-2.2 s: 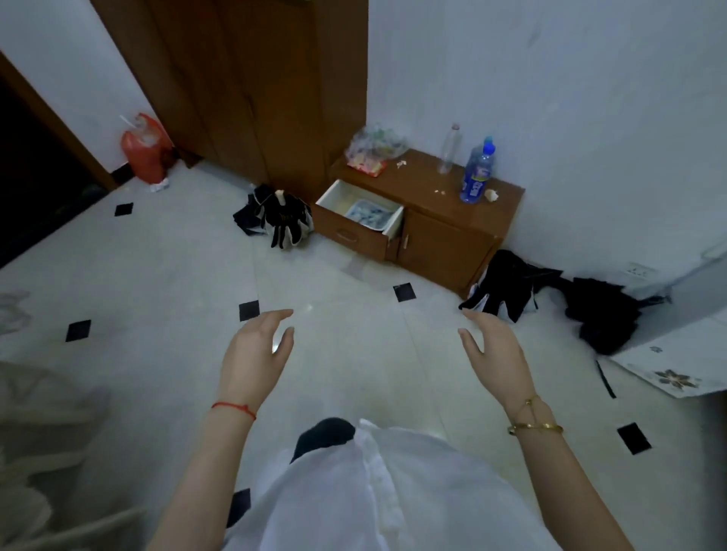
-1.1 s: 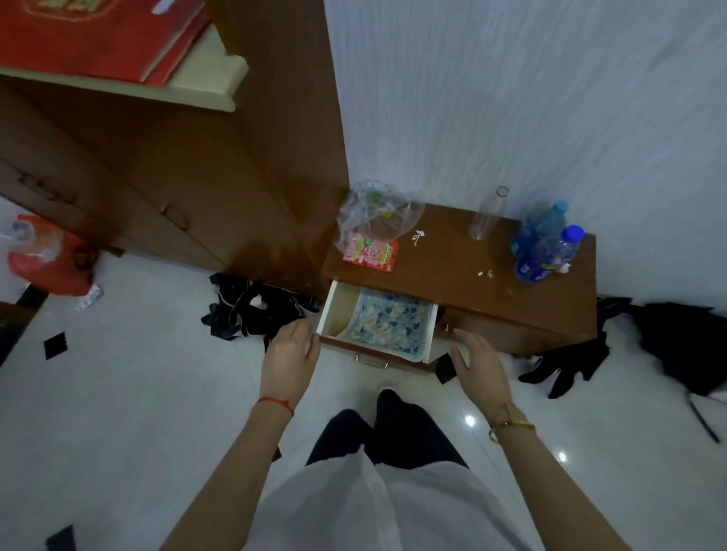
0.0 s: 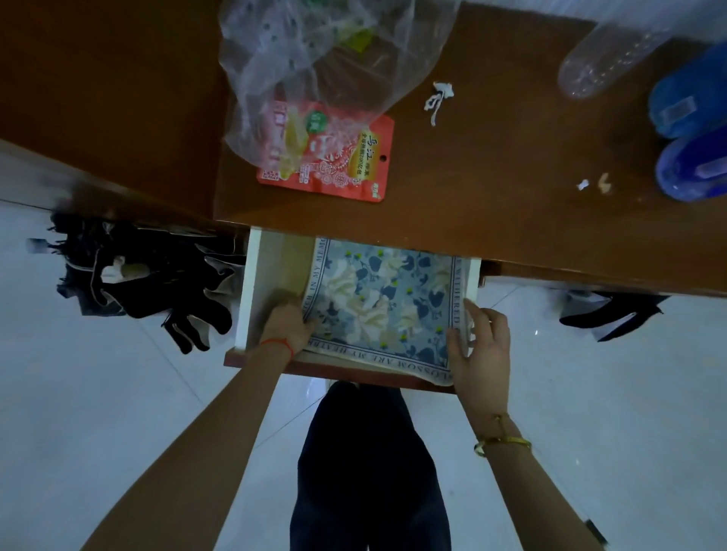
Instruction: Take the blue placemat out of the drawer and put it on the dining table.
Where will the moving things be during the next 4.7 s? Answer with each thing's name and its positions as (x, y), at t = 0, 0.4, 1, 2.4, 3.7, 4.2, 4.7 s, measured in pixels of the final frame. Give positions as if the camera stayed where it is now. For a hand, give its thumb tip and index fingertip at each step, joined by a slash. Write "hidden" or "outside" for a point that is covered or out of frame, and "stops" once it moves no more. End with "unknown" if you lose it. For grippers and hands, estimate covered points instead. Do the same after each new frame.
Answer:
blue floral placemat: (384, 304) (379, 319) (522, 543) hidden hidden hidden hidden
left hand: (315, 318)/(305, 307) (307, 347)/(299, 330) outside/(306, 525) unknown
right hand: (451, 329)/(467, 302) (462, 345)/(468, 328) outside unknown

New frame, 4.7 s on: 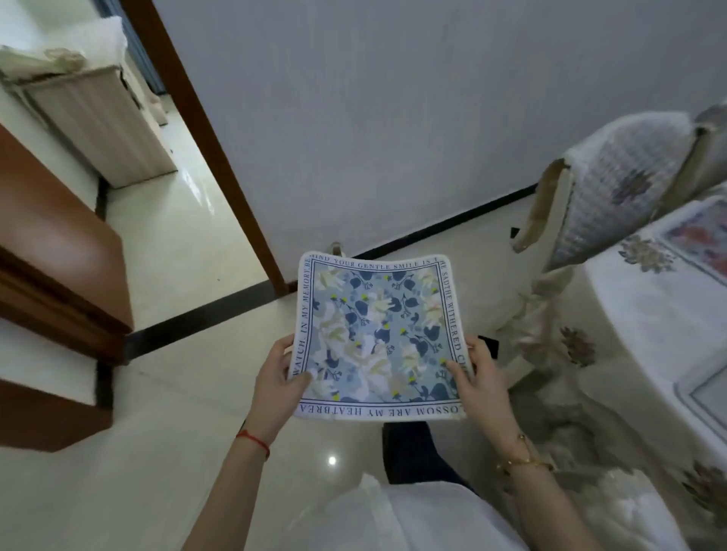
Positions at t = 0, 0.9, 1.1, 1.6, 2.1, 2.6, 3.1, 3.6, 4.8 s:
blue floral placemat: (378, 334) (468, 131) (489, 101) (558, 78) (664, 54) outside outside outside outside
left hand: (313, 372)/(307, 339) (424, 126)/(428, 108) (446, 94)/(454, 75) (520, 64)/(532, 47) (625, 39)/(639, 27) outside outside outside outside
right hand: (448, 359)/(455, 341) (505, 137)/(513, 128) (520, 109)/(529, 103) (577, 88)/(588, 85) (674, 67)/(689, 61) outside outside outside outside

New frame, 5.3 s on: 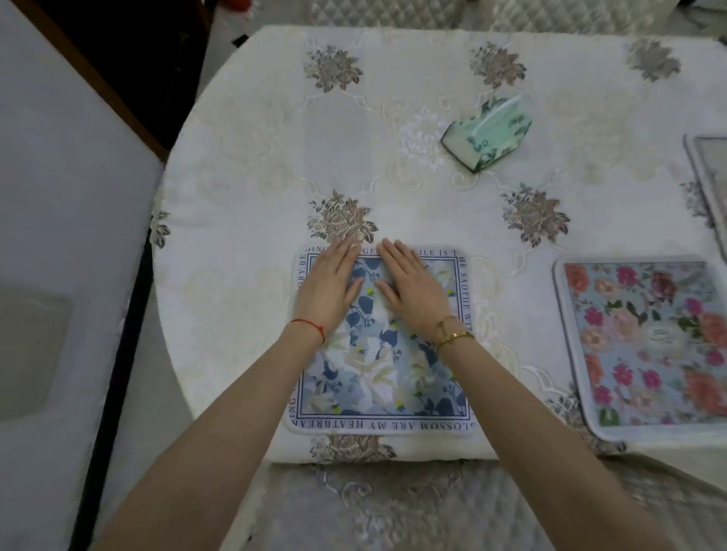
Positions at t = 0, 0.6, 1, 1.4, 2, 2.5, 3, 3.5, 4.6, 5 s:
left hand: (361, 275)/(353, 243) (354, 306)/(342, 265) (327, 327)/(310, 287) (352, 382)/(339, 338) (356, 420)/(336, 369) (317, 422)/(298, 377) (340, 373)/(322, 331) (344, 304)/(331, 265) (337, 396)/(316, 349) (341, 420)/(321, 374)
right hand: (377, 280)/(383, 244) (397, 304)/(409, 265) (437, 326)/(455, 286) (403, 375)/(415, 329) (406, 419)/(420, 366) (466, 431)/(478, 379) (394, 360)/(409, 314) (385, 294)/(397, 257) (428, 398)/(448, 347) (428, 428)/(449, 367)

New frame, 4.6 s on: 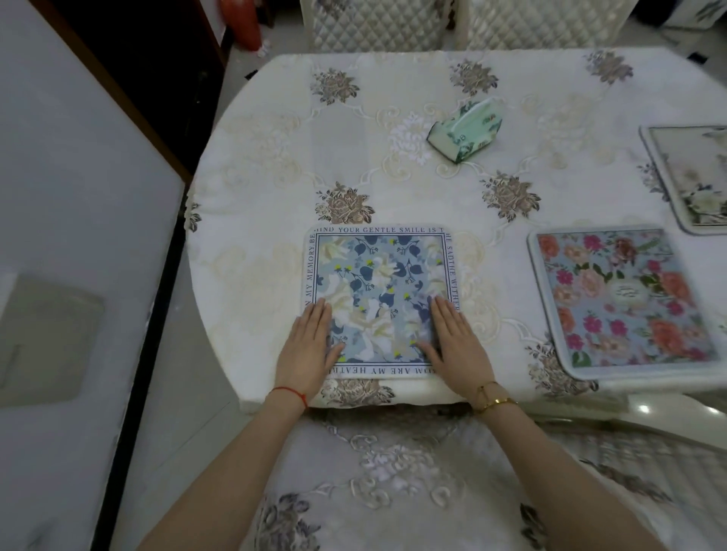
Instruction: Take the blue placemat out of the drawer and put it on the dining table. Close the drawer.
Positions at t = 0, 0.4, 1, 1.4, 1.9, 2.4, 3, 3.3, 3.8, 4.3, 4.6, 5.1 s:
left hand: (342, 341)/(324, 306) (346, 362)/(328, 325) (347, 389)/(342, 361) (405, 454)/(406, 421) outside outside outside outside outside outside outside outside
right hand: (419, 339)/(435, 300) (419, 361)/(438, 317) (494, 387)/(500, 359) (594, 517)/(607, 481) outside outside outside outside outside outside outside outside

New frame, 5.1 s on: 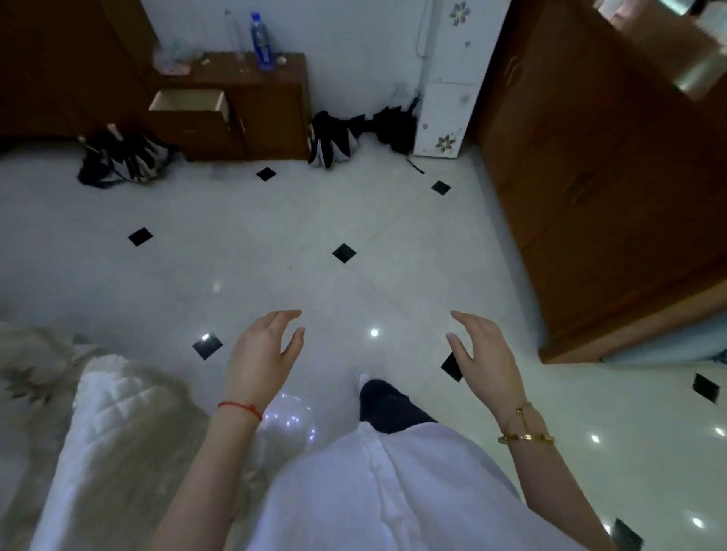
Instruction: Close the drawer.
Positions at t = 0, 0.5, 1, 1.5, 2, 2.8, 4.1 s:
left hand: (298, 333)/(295, 318) (246, 179)/(240, 173) (154, 69)/(149, 65) (107, 30)/(103, 28) outside outside (162, 103)/(163, 100)
right hand: (452, 336)/(454, 315) (362, 156)/(361, 146) (254, 60)/(254, 53) (193, 29)/(194, 26) outside (153, 16)/(159, 16) (199, 105)/(202, 100)

